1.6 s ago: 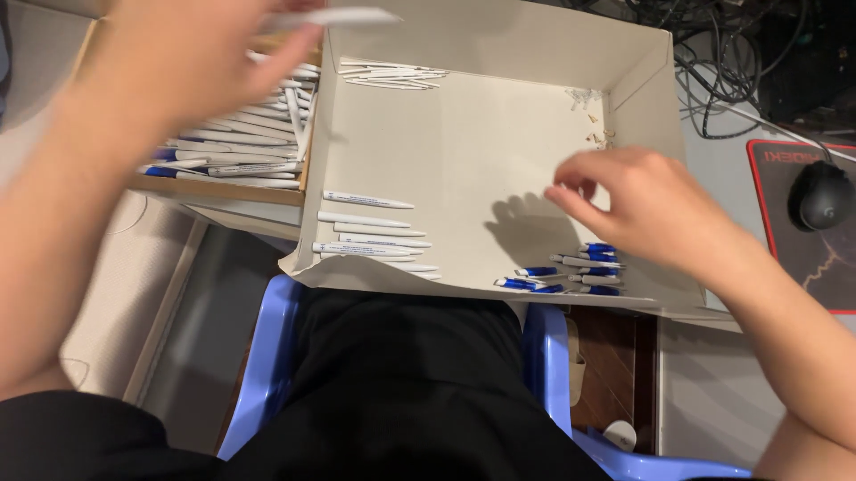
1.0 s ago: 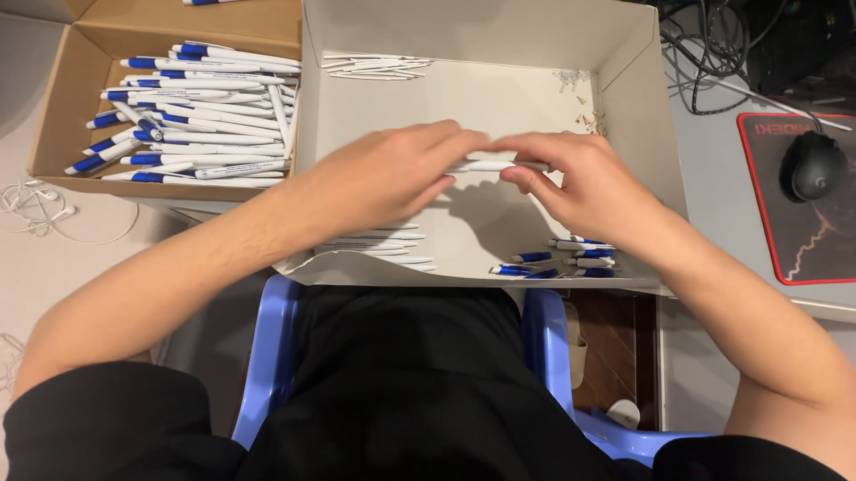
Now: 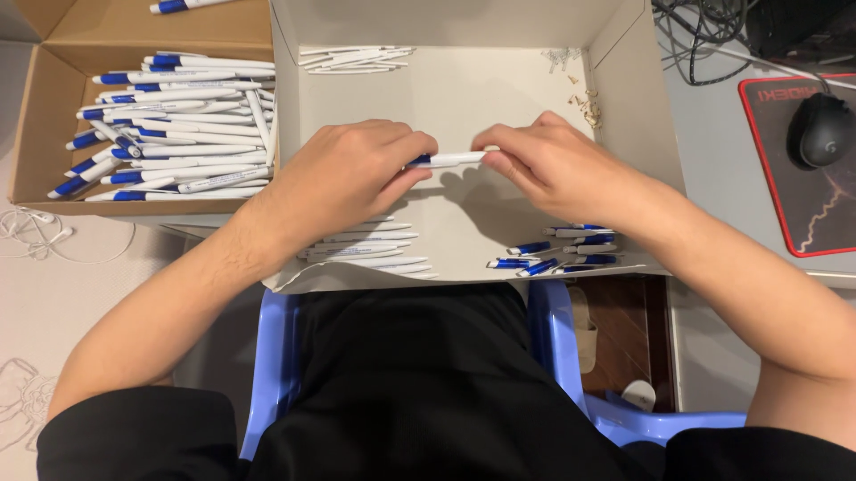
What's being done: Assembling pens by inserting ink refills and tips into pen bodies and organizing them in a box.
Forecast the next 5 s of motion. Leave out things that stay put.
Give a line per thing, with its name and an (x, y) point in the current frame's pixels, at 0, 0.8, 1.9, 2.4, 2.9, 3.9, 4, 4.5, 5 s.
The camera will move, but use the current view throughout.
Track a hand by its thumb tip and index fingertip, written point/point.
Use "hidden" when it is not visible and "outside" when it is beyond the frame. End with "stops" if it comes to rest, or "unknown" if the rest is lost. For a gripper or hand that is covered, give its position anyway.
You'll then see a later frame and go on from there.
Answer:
white pen barrel: (479, 158) (478, 168) (474, 163) (474, 171) (477, 174) stops
blue pen top with white clip: (420, 160) (430, 168) (411, 168) (413, 173) (416, 175) (417, 178) stops
left hand: (426, 172)/(420, 164) (426, 171)/(419, 171) (403, 176)/(411, 169) (404, 177)/(412, 173) (406, 179)/(412, 174) (405, 183)/(411, 177) stops
right hand: (486, 158)/(476, 166) (492, 168)/(506, 190) (501, 162)/(495, 168) (500, 166)/(506, 181) (501, 163)/(517, 189) (502, 179)/(514, 184) (502, 171)/(521, 196) (505, 169)/(513, 191) (504, 177)/(511, 189)

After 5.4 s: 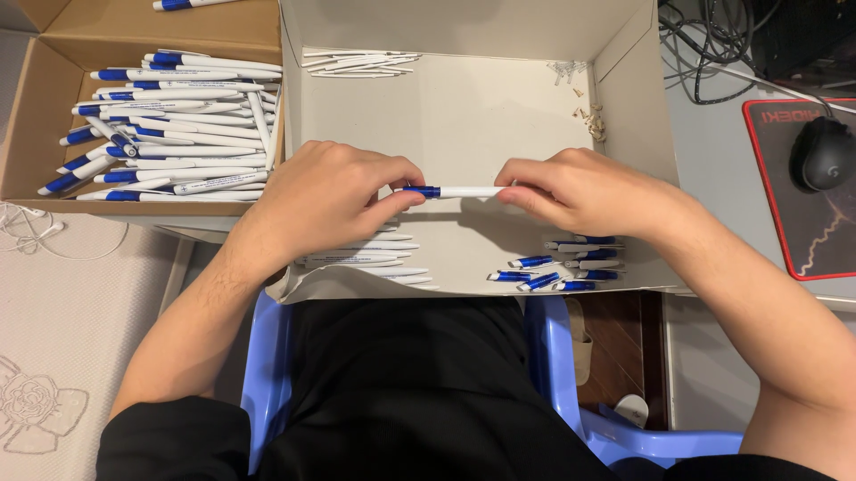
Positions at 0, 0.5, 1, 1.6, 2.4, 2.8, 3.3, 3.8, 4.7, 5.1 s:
white pen barrel: (486, 191) (489, 191) (489, 191) (502, 171) (505, 168) (503, 172) (502, 176) (502, 175) (503, 174) (509, 166)
blue pen top with white clip: (423, 192) (424, 193) (425, 192) (409, 177) (401, 129) (436, 136) (429, 143) (431, 138) (243, 114) (250, 98)
thin white ink refill: hidden hidden hidden (447, 172) (448, 166) (452, 165) (451, 170) (449, 169) (346, 155) (361, 146)
left hand: (409, 196)/(415, 189) (407, 197)/(416, 190) (409, 196)/(415, 190) (405, 189)/(402, 179) (444, 188)/(423, 144) (450, 169)/(423, 155) (437, 165)/(417, 162) (427, 172)/(428, 160) (293, 150)/(245, 143) (307, 136)/(251, 133)
right hand: (507, 190)/(514, 203) (508, 197)/(512, 196) (508, 192)/(506, 198) (512, 178)/(515, 180) (513, 178)/(512, 180) (513, 180)/(513, 183) (512, 183)/(515, 185) (512, 181)/(519, 190) (513, 180)/(515, 182) (518, 174)/(507, 170)

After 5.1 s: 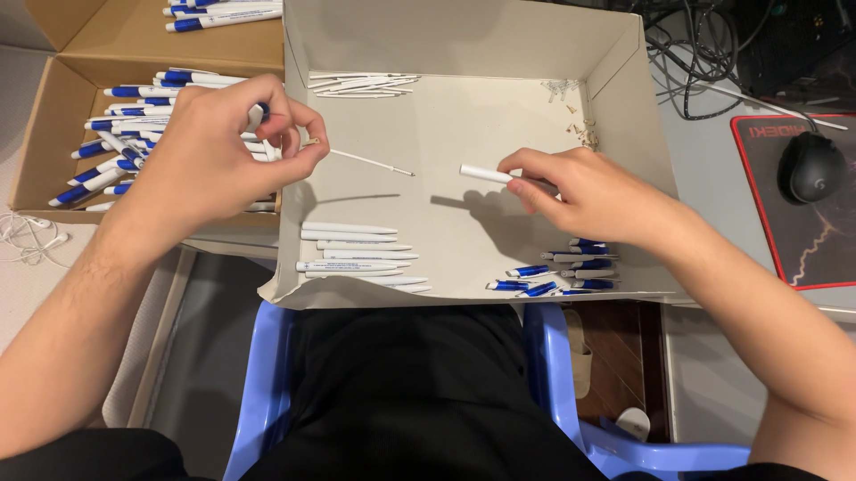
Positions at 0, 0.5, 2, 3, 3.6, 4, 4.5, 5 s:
white pen barrel: (506, 178) (495, 176) (323, 216) (354, 215) stops
blue pen top with white clip: (258, 114) (263, 119) (238, 107) (378, 137) (368, 97) (378, 72) (377, 58) (439, 75)
thin white ink refill: (364, 159) (355, 157) (336, 142) (417, 155) (395, 116) (384, 96) (369, 93) hidden
left hand: (312, 150)/(259, 147) (314, 149)/(267, 148) (293, 129)/(239, 133) (407, 160)/(398, 149) (378, 112)/(341, 123) (357, 87)/(346, 92) (331, 55)/(342, 70) (449, 97)/(433, 95)
right hand: (514, 185)/(504, 181) (516, 175)/(505, 167) (380, 242)/(341, 229) (443, 165)/(440, 168) (582, 54)/(585, 78) (578, 59)/(591, 68) (560, 90)/(575, 100) (497, 96)/(505, 126)

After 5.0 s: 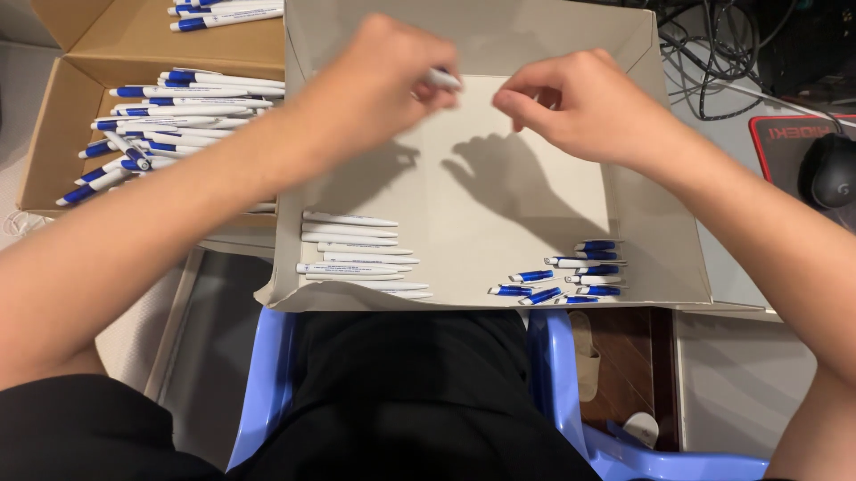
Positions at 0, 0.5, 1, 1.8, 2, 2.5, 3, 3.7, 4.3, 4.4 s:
blue pen top with white clip: (443, 79) (479, 102) (455, 109) (451, 161) (453, 166) (462, 175) (454, 179) (452, 168) (450, 155) (448, 148)
left hand: (453, 100)/(436, 99) (467, 108)/(455, 105) (463, 121)/(440, 117) (440, 169)/(440, 146) (449, 178)/(448, 167) (463, 179)/(488, 169) (457, 164)/(470, 168) (459, 145)/(465, 166) (458, 141)/(465, 137) (457, 130)/(467, 122)
right hand: (502, 100)/(510, 130) (481, 114)/(491, 142) (607, 95)/(620, 118) (495, 163)/(473, 149) (461, 191)/(451, 205) (458, 198)/(435, 199) (453, 197)/(437, 206) (448, 191)/(436, 204) (459, 167)/(431, 163) (466, 155)/(436, 156)

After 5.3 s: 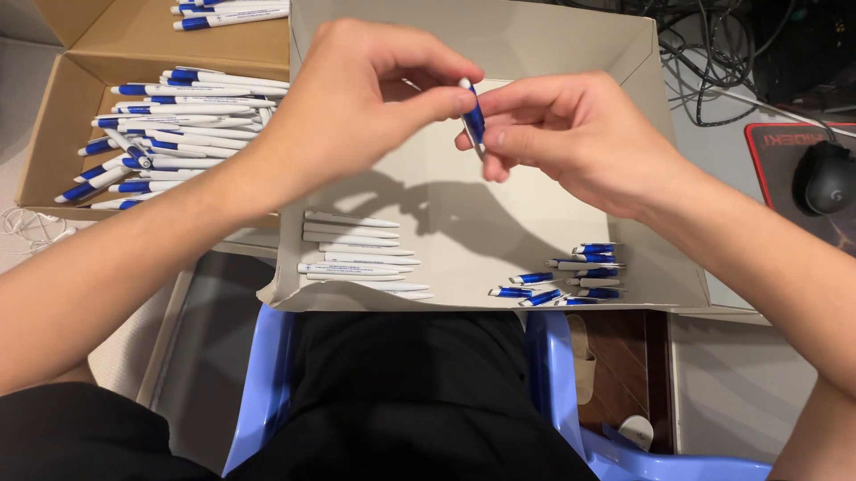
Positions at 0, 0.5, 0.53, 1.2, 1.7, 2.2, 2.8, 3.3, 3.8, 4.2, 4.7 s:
blue pen top with white clip: (473, 120) (459, 128) (459, 128) (557, 198) (591, 250) (575, 268) stops
white and blue click pen: hidden hidden hidden hidden (218, 103) (221, 110) (345, 93) (478, 184) (469, 165) stops
left hand: (473, 94)/(479, 81) (442, 111)/(468, 97) (443, 112)/(468, 99) (353, 92)/(353, 69) (199, 117)/(200, 105) (195, 109)/(204, 118) (340, 103)/(354, 85) (486, 213)/(492, 168) (439, 176)/(443, 178) (441, 180)/(443, 174) (436, 192)/(438, 170)
right hand: (489, 138)/(460, 115) (474, 180)/(461, 111) (473, 180)/(460, 111) (546, 209)/(533, 199) (602, 253)/(620, 263) (597, 282)/(597, 269) (558, 189)/(553, 184) (502, 175)/(485, 172) (495, 181)/(479, 171) (496, 171)/(481, 171) (497, 172)/(486, 179)

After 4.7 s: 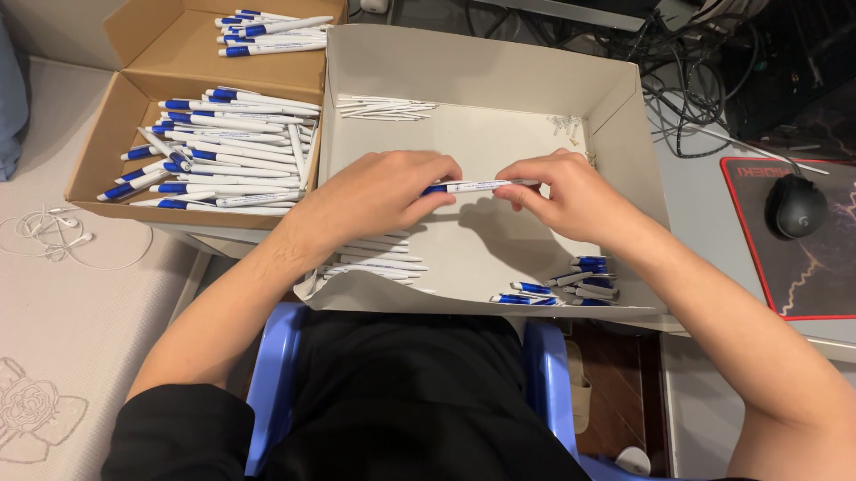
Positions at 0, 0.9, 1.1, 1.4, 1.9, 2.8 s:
left hand: (448, 202)/(450, 184) (446, 203)/(439, 229) (447, 198)/(442, 223) (437, 200)/(445, 182) (440, 196)/(445, 182) (441, 193)/(442, 189)
right hand: (501, 188)/(491, 195) (500, 192)/(515, 210) (499, 193)/(507, 210) (502, 192)/(504, 212) (501, 188)/(501, 208) (503, 187)/(501, 206)

